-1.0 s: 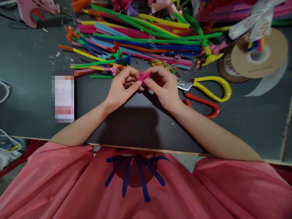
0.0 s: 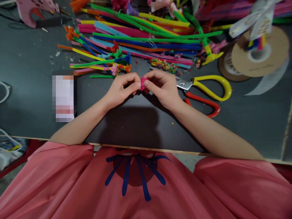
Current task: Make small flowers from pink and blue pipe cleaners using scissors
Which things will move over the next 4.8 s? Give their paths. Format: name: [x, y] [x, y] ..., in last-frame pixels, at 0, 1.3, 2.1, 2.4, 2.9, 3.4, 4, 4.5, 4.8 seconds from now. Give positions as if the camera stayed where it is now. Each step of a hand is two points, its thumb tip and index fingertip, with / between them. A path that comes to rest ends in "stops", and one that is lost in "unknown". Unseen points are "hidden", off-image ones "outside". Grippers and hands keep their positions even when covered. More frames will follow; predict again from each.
left hand: [144, 84]/[137, 91] [142, 83]/[140, 81] [140, 87]/[141, 85] [140, 87]/[141, 86] [140, 83]/[141, 78] [139, 79]/[139, 81] [141, 87]/[139, 88] [141, 83]/[140, 78] [140, 80]/[137, 74]
right hand: [142, 83]/[142, 83] [141, 84]/[144, 83] [142, 89]/[146, 92] [142, 88]/[146, 92] [144, 82]/[147, 85] [142, 82]/[144, 79] [143, 89]/[145, 89] [143, 81]/[148, 81] [142, 81]/[147, 80]

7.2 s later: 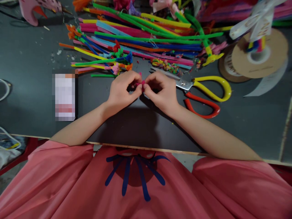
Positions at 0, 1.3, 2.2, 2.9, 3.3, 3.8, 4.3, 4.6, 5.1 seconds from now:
pink pipe cleaner flower: [142, 84] [143, 81] [143, 87] [145, 80] [144, 79] [143, 79] [144, 80] [145, 78] [144, 77]
left hand: [141, 86]/[139, 86] [141, 79]/[137, 81] [140, 85]/[140, 87] [143, 79]/[140, 78] [143, 79]/[141, 75] [143, 80]/[142, 80] [144, 80]/[143, 80] [141, 77]/[140, 62] [141, 81]/[136, 80]
right hand: [143, 87]/[144, 88] [144, 81]/[147, 77] [143, 86]/[146, 87] [147, 75]/[149, 77] [147, 75]/[147, 78] [146, 77]/[146, 80] [147, 76]/[145, 78] [150, 75]/[146, 76] [152, 73]/[145, 72]

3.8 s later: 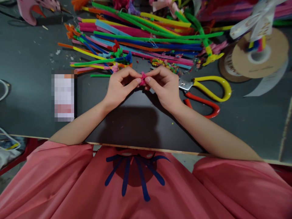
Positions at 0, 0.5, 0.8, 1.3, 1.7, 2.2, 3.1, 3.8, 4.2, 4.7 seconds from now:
pink pipe cleaner flower: [143, 79] [144, 80] [144, 78] [144, 77] [142, 82] [145, 91] [143, 81] [142, 80] [143, 80] [143, 77]
left hand: [143, 80]/[142, 80] [143, 81]/[143, 80] [140, 77]/[140, 62] [141, 81]/[135, 80] [146, 86]/[144, 80] [147, 94]/[146, 90] [144, 81]/[140, 79] [140, 77]/[140, 77] [142, 79]/[137, 80] [142, 81]/[140, 75]
right hand: [145, 77]/[146, 80] [147, 76]/[144, 78] [149, 76]/[145, 76] [151, 73]/[144, 72] [145, 80]/[147, 80] [147, 84]/[149, 88] [146, 81]/[145, 76] [146, 80]/[145, 75] [148, 77]/[145, 74] [148, 80]/[145, 73]

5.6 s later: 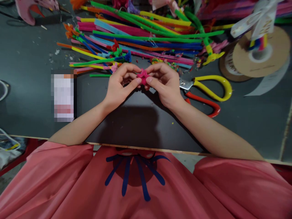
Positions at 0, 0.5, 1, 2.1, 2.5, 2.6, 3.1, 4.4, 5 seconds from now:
left hand: [142, 80]/[140, 74] [143, 82]/[140, 81] [144, 81]/[139, 80] [142, 80]/[138, 77] [141, 83]/[136, 77] [141, 84]/[136, 78] [143, 83]/[142, 75] [137, 76]/[137, 70] [140, 81]/[143, 73]

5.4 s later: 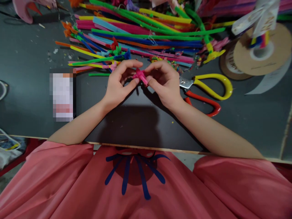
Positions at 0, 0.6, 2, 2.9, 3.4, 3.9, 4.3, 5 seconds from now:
pink pipe cleaner flower: [141, 75] [156, 109] [137, 76] [138, 81] [137, 80] [136, 77] [136, 79] [137, 82]
short green pipe cleaner: [106, 75] [106, 75] [142, 87] [202, 68] [162, 78] [167, 75] [161, 78] [144, 83]
left hand: [141, 82]/[141, 67] [147, 105]/[156, 103] [137, 75]/[136, 66] [139, 80]/[140, 74] [141, 82]/[144, 80] [145, 85]/[141, 66] [144, 83]/[140, 79] [139, 85]/[140, 84]
right hand: [145, 78]/[146, 74] [140, 80]/[137, 79] [148, 84]/[145, 85] [153, 79]/[147, 81] [149, 81]/[143, 78] [150, 77]/[147, 78] [148, 80]/[143, 80] [147, 83]/[146, 85]

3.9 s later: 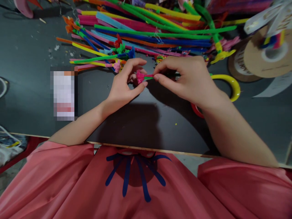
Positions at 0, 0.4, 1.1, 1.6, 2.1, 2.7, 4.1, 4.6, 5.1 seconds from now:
pink pipe cleaner flower: [141, 77] [140, 78] [140, 81] [140, 82] [140, 82] [141, 88] [140, 87] [138, 80] [140, 83]
short green pipe cleaner: [174, 75] [167, 78] [149, 83] [148, 83] [166, 80] [170, 96] [172, 97] [170, 92] [166, 86]
left hand: [150, 86]/[145, 65] [149, 83]/[144, 78] [142, 85]/[144, 83] [141, 86]/[142, 85] [141, 85]/[143, 84] [145, 89]/[148, 89] [144, 86]/[144, 87] [144, 80]/[142, 82] [145, 84]/[144, 85]
right hand: [155, 77]/[152, 78] [152, 80]/[148, 80] [151, 83]/[150, 85] [150, 84]/[150, 86] [151, 83]/[151, 85] [147, 90]/[150, 92] [145, 88]/[149, 92] [145, 83]/[145, 79] [153, 78]/[149, 84]

